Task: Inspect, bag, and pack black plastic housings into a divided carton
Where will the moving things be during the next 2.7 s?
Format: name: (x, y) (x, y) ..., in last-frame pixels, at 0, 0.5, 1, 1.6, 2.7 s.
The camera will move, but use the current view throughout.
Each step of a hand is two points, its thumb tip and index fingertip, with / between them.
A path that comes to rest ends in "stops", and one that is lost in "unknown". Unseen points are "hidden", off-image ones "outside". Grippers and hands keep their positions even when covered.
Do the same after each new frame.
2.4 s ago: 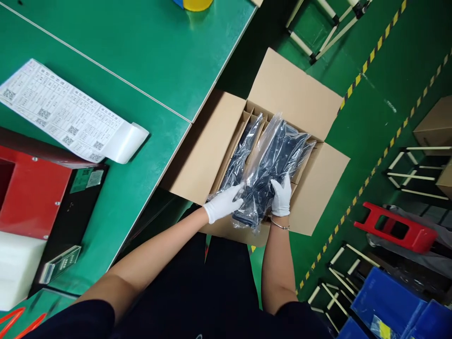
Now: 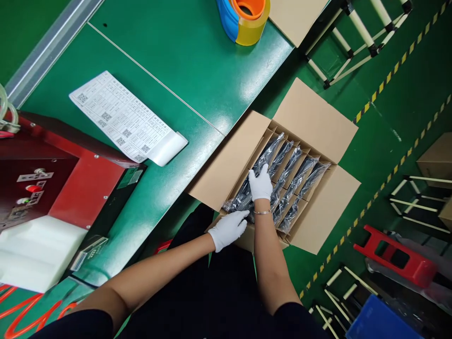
bagged black plastic housing: (254, 172) (281, 189) (279, 195) (275, 191) (267, 178)
left hand: (247, 224)/(253, 215) (251, 202)/(248, 182) (254, 210)/(263, 196) (251, 207)/(257, 192) (249, 217)/(253, 206)
right hand: (255, 170)/(268, 165) (285, 193)/(294, 181) (287, 194)/(291, 182) (281, 192)/(292, 178) (263, 173)/(280, 162)

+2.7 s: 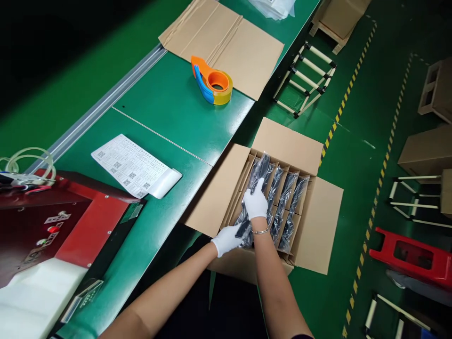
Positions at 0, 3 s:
left hand: (245, 237)/(248, 226) outside

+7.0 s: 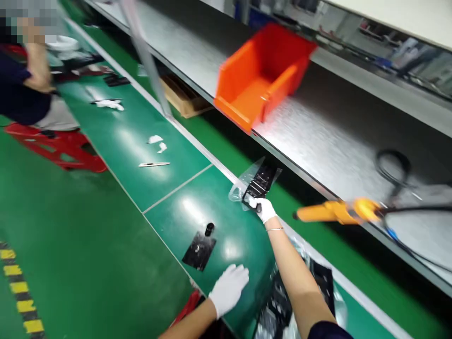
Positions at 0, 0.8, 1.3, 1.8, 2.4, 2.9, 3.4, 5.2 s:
black plastic housing: (260, 184) (262, 292) (284, 320) (284, 320) hidden hidden hidden hidden
left hand: (242, 287)/(250, 281) (246, 288)/(240, 269) outside outside unknown

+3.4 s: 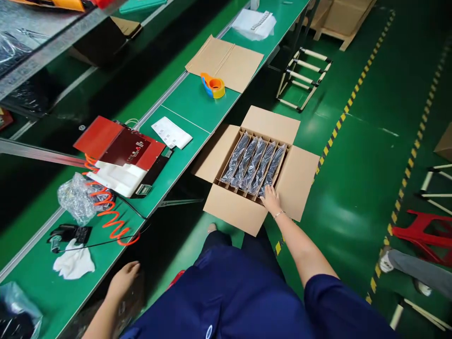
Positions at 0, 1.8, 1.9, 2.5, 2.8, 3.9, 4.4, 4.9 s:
flat cardboard sheet: (225, 63) hidden (228, 67) (260, 61) (320, 120) hidden (394, 98) (356, 109)
left hand: (138, 263)/(138, 265) (215, 139)/(216, 128) (215, 139)/(216, 128) (215, 139)/(215, 128) (216, 137)/(214, 125) (337, 172)/(333, 172) (367, 134)/(360, 134) (329, 150)/(326, 151)

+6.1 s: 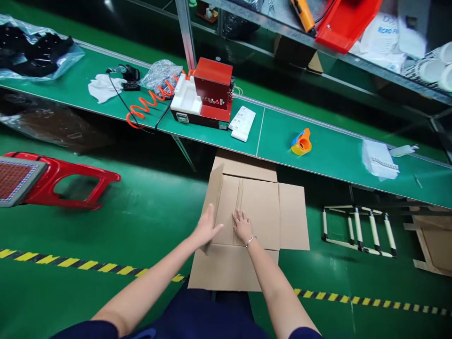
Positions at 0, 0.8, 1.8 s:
flat cardboard sheet: (247, 212) (258, 213) (234, 209)
right hand: (236, 228)/(233, 215) (319, 223)/(309, 227) (238, 179)/(240, 174)

